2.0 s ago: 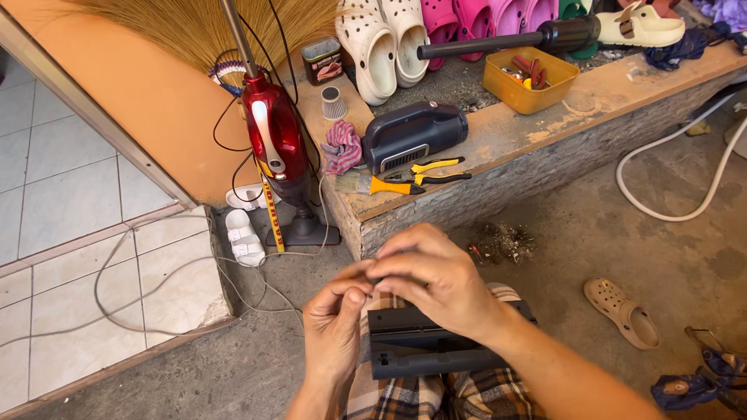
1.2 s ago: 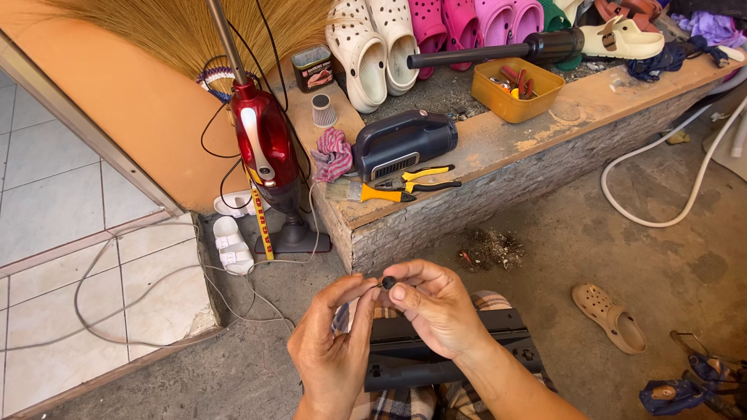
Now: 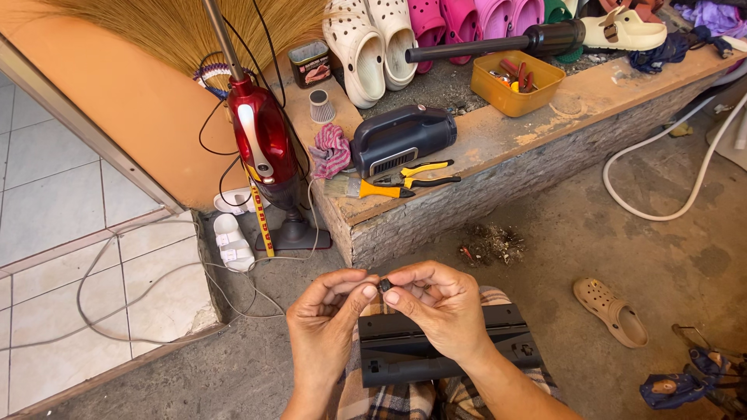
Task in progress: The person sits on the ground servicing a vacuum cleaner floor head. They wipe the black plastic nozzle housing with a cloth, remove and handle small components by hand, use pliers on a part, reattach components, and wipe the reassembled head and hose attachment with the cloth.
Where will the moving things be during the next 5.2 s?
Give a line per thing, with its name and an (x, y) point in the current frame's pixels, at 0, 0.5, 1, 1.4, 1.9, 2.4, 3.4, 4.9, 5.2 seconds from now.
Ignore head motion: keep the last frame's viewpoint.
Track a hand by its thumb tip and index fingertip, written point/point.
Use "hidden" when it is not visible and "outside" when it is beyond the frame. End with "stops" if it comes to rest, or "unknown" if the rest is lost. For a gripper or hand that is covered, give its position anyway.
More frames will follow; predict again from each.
black vacuum floor head: (434, 349) (434, 349) (434, 349) (425, 324) (425, 325) (425, 324) (435, 322) (462, 311) (458, 321)
small black roller wheel: (384, 285) (379, 299) (377, 350) (374, 347) (373, 348) (372, 348) hidden hidden hidden
left hand: (369, 289)/(363, 274) (364, 305)/(364, 286) (363, 360)/(358, 333) (372, 366)/(357, 327) (373, 367)/(356, 324) (372, 370)/(359, 326) (371, 371)/(373, 349) (402, 386)/(387, 280) (410, 304)/(392, 263)
right hand: (393, 297)/(392, 280) (391, 312)/(387, 287) (386, 363)/(384, 347) (380, 356)/(378, 339) (377, 357)/(375, 339) (390, 369)/(380, 342) (389, 367)/(381, 314) (466, 313)/(453, 297) (466, 336)/(453, 312)

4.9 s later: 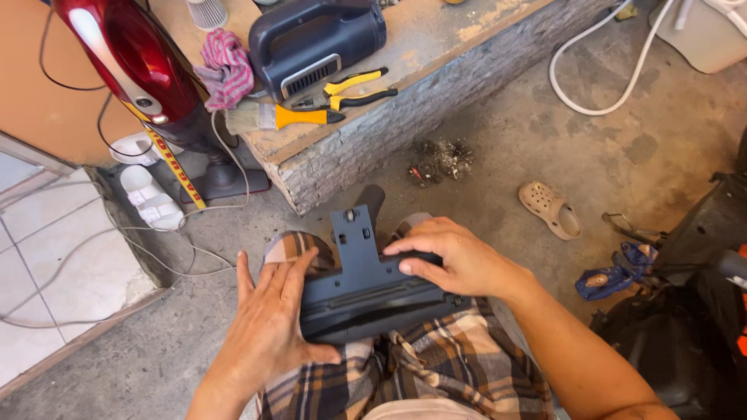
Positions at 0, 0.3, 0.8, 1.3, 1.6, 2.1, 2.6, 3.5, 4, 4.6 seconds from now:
black vacuum floor head: (379, 294) (373, 311) (375, 312) (370, 311) (374, 311) (372, 312) (365, 311) (380, 307) (370, 296) (357, 295)
left hand: (340, 361)/(311, 247) (335, 275)/(311, 229) (369, 273)/(343, 231) (368, 270)/(340, 230) (368, 271)/(344, 231) (364, 271)/(338, 237) (359, 265)/(338, 218) (372, 273)/(341, 232) (345, 253)/(324, 225) (337, 249)/(322, 226)
right hand: (404, 272)/(389, 255) (402, 300)/(388, 276) (371, 255)/(367, 229) (354, 248)/(352, 235) (350, 246)/(349, 233) (341, 243)/(340, 235) (347, 245)/(359, 222) (349, 253)/(382, 257) (354, 133)/(355, 110) (365, 126)/(369, 110)

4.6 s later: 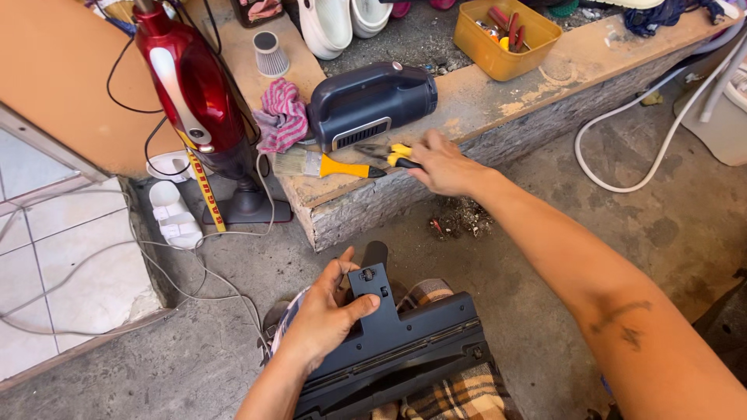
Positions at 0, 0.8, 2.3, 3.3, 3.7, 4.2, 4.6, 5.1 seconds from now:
black vacuum floor head: (394, 352) (402, 345) (416, 341) (415, 348) (406, 345) (412, 346) (414, 347) (410, 342)
small black roller wheel: (368, 274) (368, 274) (394, 271) (377, 259) (371, 263) hidden hidden hidden
yellow and black pliers: (398, 155) (483, 384) (497, 344) (460, 177) (411, 145) (408, 144) (424, 149) (424, 149)
left hand: (378, 301)/(365, 274) (405, 302)/(380, 275) (416, 297)/(387, 276) (392, 268)/(386, 256) (378, 267)/(370, 261) (376, 259)/(379, 265) (365, 251)/(375, 250) (366, 248)/(374, 248)
right hand: (410, 176)/(416, 160) (484, 415)/(485, 374) (503, 379)/(499, 346) (464, 207)/(486, 196) (415, 170)/(421, 152) (416, 155)/(413, 139) (403, 272)/(397, 264) (402, 249)/(400, 242)

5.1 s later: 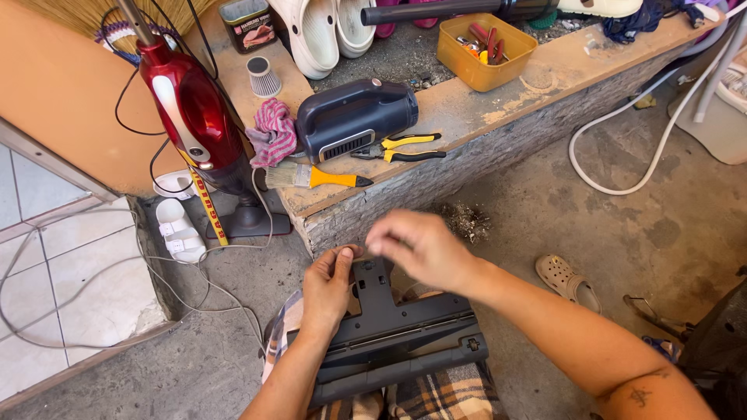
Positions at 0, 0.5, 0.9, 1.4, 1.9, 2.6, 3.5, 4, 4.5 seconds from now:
black vacuum floor head: (394, 342) (383, 355) stops
tiny metal axle pin: hidden (366, 239) (356, 254) (333, 264) (292, 277) (279, 310) (200, 293) (205, 296) (180, 321)
left hand: (349, 252)/(358, 251) (348, 255)/(358, 234) (334, 273)/(345, 250) (327, 277)/(324, 264) (283, 286)/(275, 286) (281, 313)/(262, 316) (188, 303)/(187, 301) (206, 303)/(196, 304) (194, 311)/(190, 311)
right hand: (377, 249)/(375, 243) (385, 236)/(373, 230) (374, 256)/(364, 243) (348, 265)/(339, 252) (311, 289)/(317, 275) (287, 311)/(283, 309) (226, 231)/(208, 214) (217, 298)/(225, 291) (165, 340)/(161, 335)

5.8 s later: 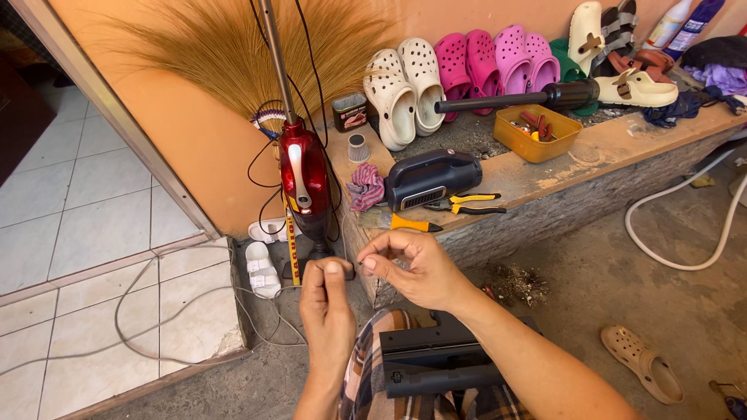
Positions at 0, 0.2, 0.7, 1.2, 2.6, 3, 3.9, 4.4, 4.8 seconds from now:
tiny metal axle pin: (358, 264) (362, 268) (366, 261) (385, 267) (376, 281) (367, 279) (369, 274) (378, 279) (363, 279)
left hand: (341, 262)/(347, 262) (365, 279)/(361, 255) (347, 267)/(342, 259) (347, 283)/(351, 263) (372, 297)/(369, 282) (369, 290)/(355, 290) (365, 290)/(362, 277) (341, 285)/(353, 271) (340, 286)/(355, 273)
right hand: (366, 264)/(362, 260) (373, 264)/(366, 262) (376, 257)/(373, 258) (397, 268)/(392, 267) (387, 283)/(381, 278) (380, 277)/(373, 274) (380, 278)/(375, 272) (388, 283)/(389, 271) (367, 287)/(373, 275)

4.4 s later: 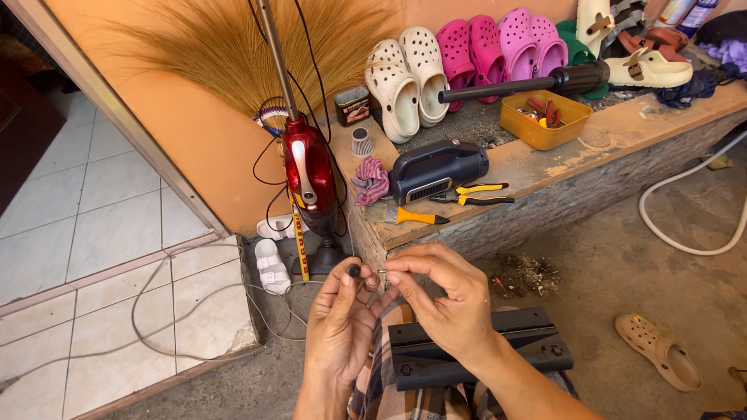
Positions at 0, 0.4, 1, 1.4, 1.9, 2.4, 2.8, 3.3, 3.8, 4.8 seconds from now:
black vacuum floor head: (467, 348) (467, 348) (467, 348) (467, 348) (467, 348) (467, 348) (467, 348) (467, 348) (468, 345) (481, 342)
small black roller wheel: (354, 271) (356, 272) (368, 281) (397, 285) (415, 288) (439, 280) (453, 277) (454, 260) (448, 276) hidden
tiny metal axle pin: (382, 272) (366, 272) hidden hidden hidden hidden hidden hidden hidden hidden
left hand: (345, 279)/(357, 265) (344, 279)/(360, 267) (368, 289)/(370, 274) (392, 297)/(389, 285) (405, 282)/(408, 287) (429, 286)/(427, 280) (446, 281)/(442, 274) (418, 249)/(426, 266) (421, 254)/(440, 278) (456, 287)/(453, 284)
right hand: (392, 275)/(392, 264) (370, 280)/(376, 268) (384, 289)/(380, 276) (409, 291)/(409, 281) (424, 293)/(429, 283) (450, 286)/(445, 277) (463, 278)/(456, 267) (457, 264)/(449, 257) (453, 281)/(447, 272) (471, 279)/(460, 275)

